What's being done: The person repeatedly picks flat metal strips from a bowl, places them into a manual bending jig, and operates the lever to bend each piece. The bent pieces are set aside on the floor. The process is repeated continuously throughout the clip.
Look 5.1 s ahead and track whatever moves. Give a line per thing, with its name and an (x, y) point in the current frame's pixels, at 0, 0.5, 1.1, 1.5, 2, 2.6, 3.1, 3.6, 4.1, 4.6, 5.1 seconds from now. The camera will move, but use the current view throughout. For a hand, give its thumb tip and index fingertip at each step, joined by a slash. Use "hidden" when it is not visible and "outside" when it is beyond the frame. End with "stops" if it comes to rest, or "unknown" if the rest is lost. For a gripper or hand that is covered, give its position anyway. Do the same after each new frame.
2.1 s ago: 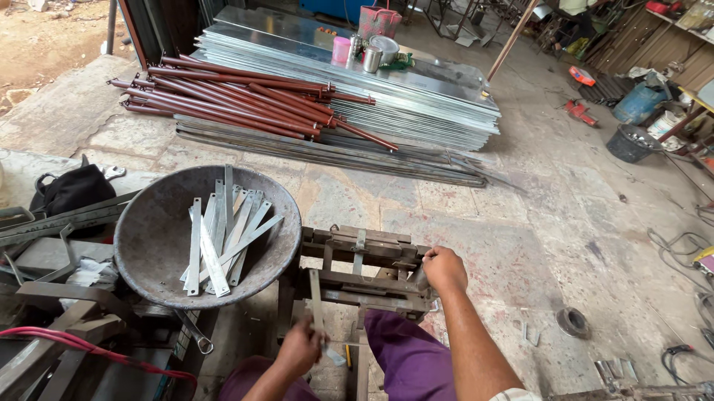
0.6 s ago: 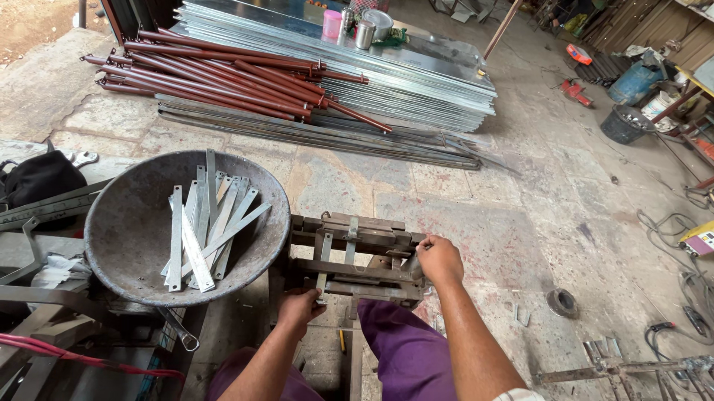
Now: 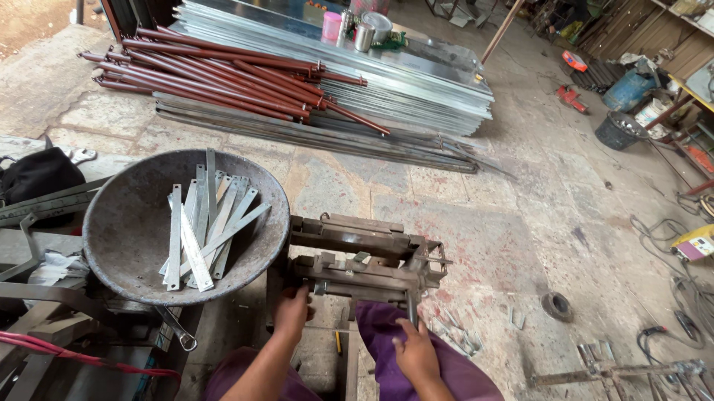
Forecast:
bending jig lever handle: (412, 309) (412, 271) (409, 269) (410, 266) (409, 269) (412, 266) (413, 267) (413, 265) (410, 269) (415, 304) (412, 267)
flat metal strip with holes: (321, 276) (324, 264) (417, 329) hidden hidden hidden hidden hidden hidden hidden hidden
flat metal strip with holes: (192, 247) (192, 247) (192, 247) (192, 247) (179, 239) (319, 278) (317, 313) (323, 283) (321, 285) (323, 300) (327, 288)
left hand: (305, 288)/(308, 294) (320, 283)/(320, 283) (403, 335)/(402, 328) (269, 260)/(258, 247) (193, 252)/(183, 254) (309, 330)/(312, 328) (315, 352)/(315, 340) (319, 313)/(320, 299) (317, 315)/(317, 294) (310, 305)/(311, 291) (330, 296)/(327, 282)
right hand: (396, 331)/(399, 320) (413, 256)/(413, 264) (410, 250)/(414, 255) (411, 248)/(415, 252) (412, 248)/(415, 251) (414, 247)/(416, 253) (416, 247)/(418, 253) (415, 246)/(415, 252) (414, 254)/(413, 261) (400, 332)/(403, 317) (414, 251)/(417, 255)

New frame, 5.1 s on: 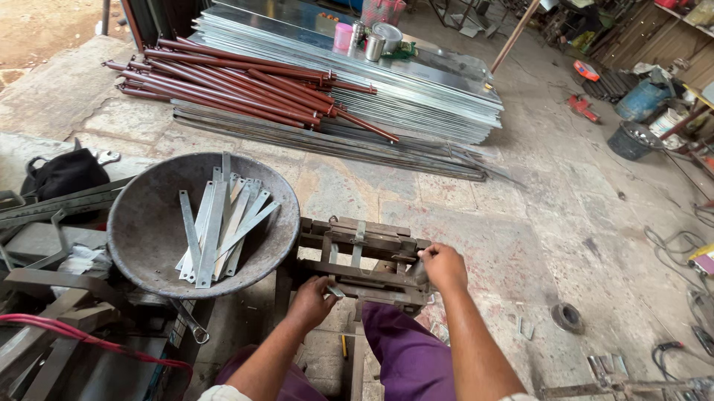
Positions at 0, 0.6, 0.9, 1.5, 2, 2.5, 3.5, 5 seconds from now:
flat metal strip with holes: (332, 290) (324, 316) (329, 308) (334, 268) (330, 267) (329, 267) (335, 268) hidden
flat metal strip with holes: (212, 235) (212, 235) (212, 235) (212, 235) (212, 235) (212, 235) (212, 235) (235, 255)
left hand: (336, 298)/(333, 284) (314, 329)/(317, 330) (321, 330)/(323, 336) (327, 292)/(327, 297) (324, 292)/(324, 293) (323, 292)/(324, 294) (333, 286)/(331, 290) (262, 260)/(267, 262)
right hand: (420, 254)/(422, 258) (419, 248)/(424, 251) (420, 249)/(423, 254) (421, 246)/(423, 254) (421, 246)/(423, 252) (419, 255)/(421, 262) (422, 279)/(418, 271) (412, 258)/(415, 260)

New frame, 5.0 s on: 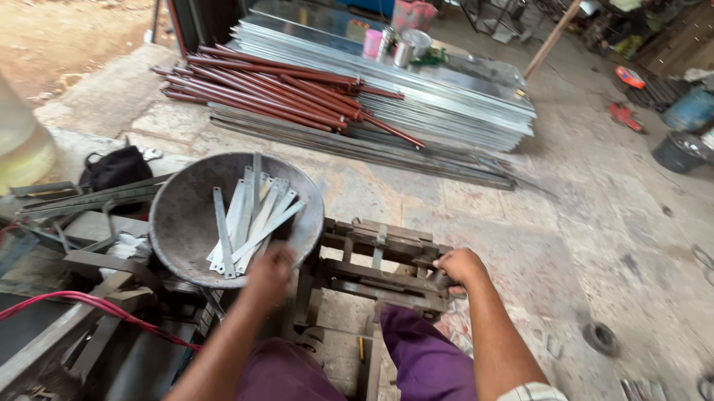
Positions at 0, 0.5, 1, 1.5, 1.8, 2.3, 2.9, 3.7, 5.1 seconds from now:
bending jig lever handle: (441, 278) (439, 275) (441, 275) (441, 275) (442, 274) (439, 276) (437, 279) (443, 312) (439, 280)
flat metal strip with holes: (263, 250) (343, 327) (343, 327) (347, 304) (347, 282) (350, 285) (350, 286) (350, 308) (334, 295)
left hand: (288, 256)/(292, 258) (338, 340)/(341, 338) (338, 341)/(342, 340) (339, 325)/(342, 325) (344, 293)/(347, 293) (346, 295)/(349, 295) (345, 296)/(347, 295) (339, 317)/(348, 290) (333, 313)/(327, 298)
right hand: (435, 263)/(438, 264) (435, 259)/(438, 261) (437, 260)/(440, 261) (437, 259)/(439, 261) (438, 259)/(442, 261) (436, 259)/(439, 262) (436, 264)/(437, 265) (438, 323)/(440, 320) (444, 257)/(445, 255)

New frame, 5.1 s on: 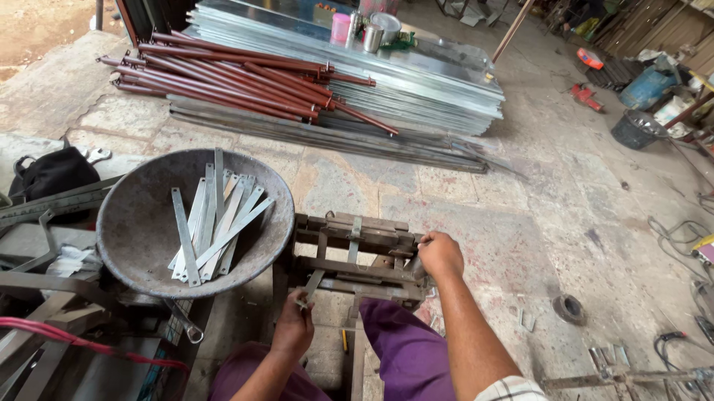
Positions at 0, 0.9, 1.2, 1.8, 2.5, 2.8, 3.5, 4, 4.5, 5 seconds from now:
bending jig lever handle: (416, 266) (416, 261) (414, 263) (415, 261) (412, 263) (416, 288) (418, 263) stops
flat metal strip with holes: (311, 287) (318, 306) (327, 266) (329, 259) (327, 260) (328, 268) (338, 258) (408, 314) hidden hidden
flat metal strip with holes: (234, 232) (234, 232) (234, 232) (234, 232) (234, 232) (234, 232) (234, 232) (234, 232) (250, 208) (269, 270)
left hand: (310, 306)/(304, 292) (311, 315)/(319, 317) (318, 284)/(321, 290) (321, 282)/(322, 285) (319, 283)/(321, 285) (311, 290)/(312, 287) (333, 278)/(331, 275) (400, 336)/(397, 324) (252, 225)/(240, 214) (282, 268)/(286, 264)
right hand: (420, 243)/(421, 241) (420, 239)/(422, 238) (420, 240)/(422, 240) (421, 238)/(422, 238) (415, 250)/(415, 251) (410, 306)/(409, 301) (416, 241)/(424, 239) stops

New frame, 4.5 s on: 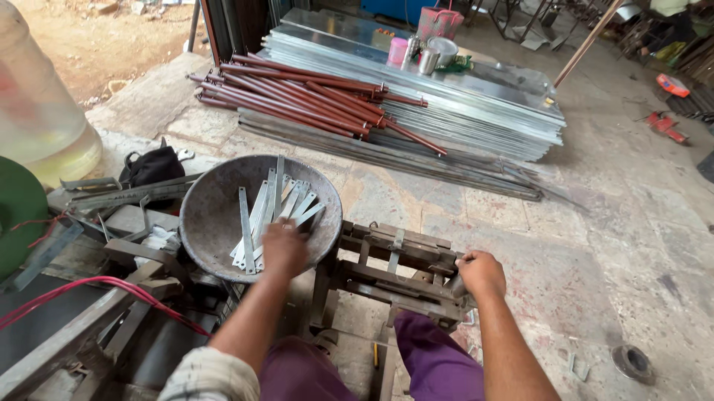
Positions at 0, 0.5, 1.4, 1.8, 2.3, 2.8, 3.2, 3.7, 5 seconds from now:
bending jig lever handle: (456, 285) (456, 286) (456, 281) (456, 280) (456, 290) (461, 301) (456, 283) stops
flat metal strip with holes: (303, 217) (314, 276) (361, 303) (365, 290) (364, 286) (364, 301) (366, 290) (343, 341) (368, 274)
left hand: (303, 234)/(293, 223) (326, 275)/(331, 272) (359, 311)/(364, 314) (364, 291)/(366, 299) (361, 291)/(364, 298) (354, 307)/(364, 289) (369, 299)/(364, 294) (337, 324)/(341, 313) (362, 293)/(362, 296)
right hand: (457, 264)/(462, 265) (460, 262)/(465, 264) (461, 259)/(464, 260) (461, 259)/(465, 259) (455, 289)/(456, 292) (460, 304)/(465, 301) (463, 265)/(466, 263) stops

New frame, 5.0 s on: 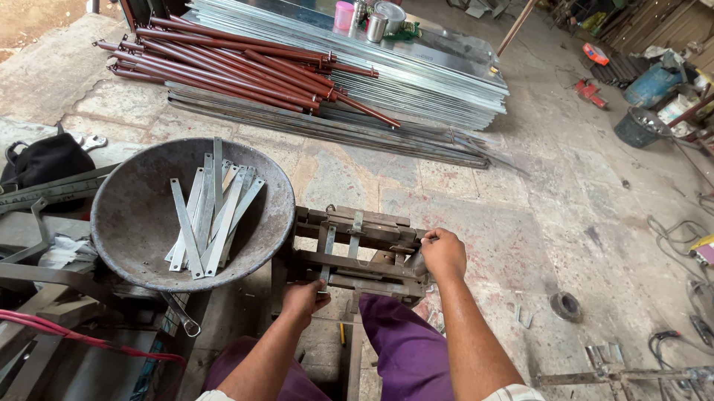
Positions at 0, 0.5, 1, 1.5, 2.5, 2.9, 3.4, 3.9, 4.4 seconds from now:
flat metal strip with holes: (224, 224) (224, 224) (224, 224) (224, 224) (224, 224) (226, 210) (223, 216) (312, 319) (325, 278)
left hand: (323, 281)/(323, 283) (322, 280)/(323, 286) (320, 279)/(321, 284) (325, 286)/(321, 273) (360, 300)/(366, 290) (218, 242)/(218, 240) (202, 222)/(199, 226) (308, 337)/(311, 343) (321, 295)/(324, 299)
right hand: (424, 240)/(426, 239) (423, 240)/(424, 240) (419, 279)/(421, 277) (417, 264)/(425, 261) (421, 246)/(428, 244) (413, 250)/(420, 250) (418, 252)/(423, 252) (418, 242)/(423, 242) (418, 242)/(423, 242)

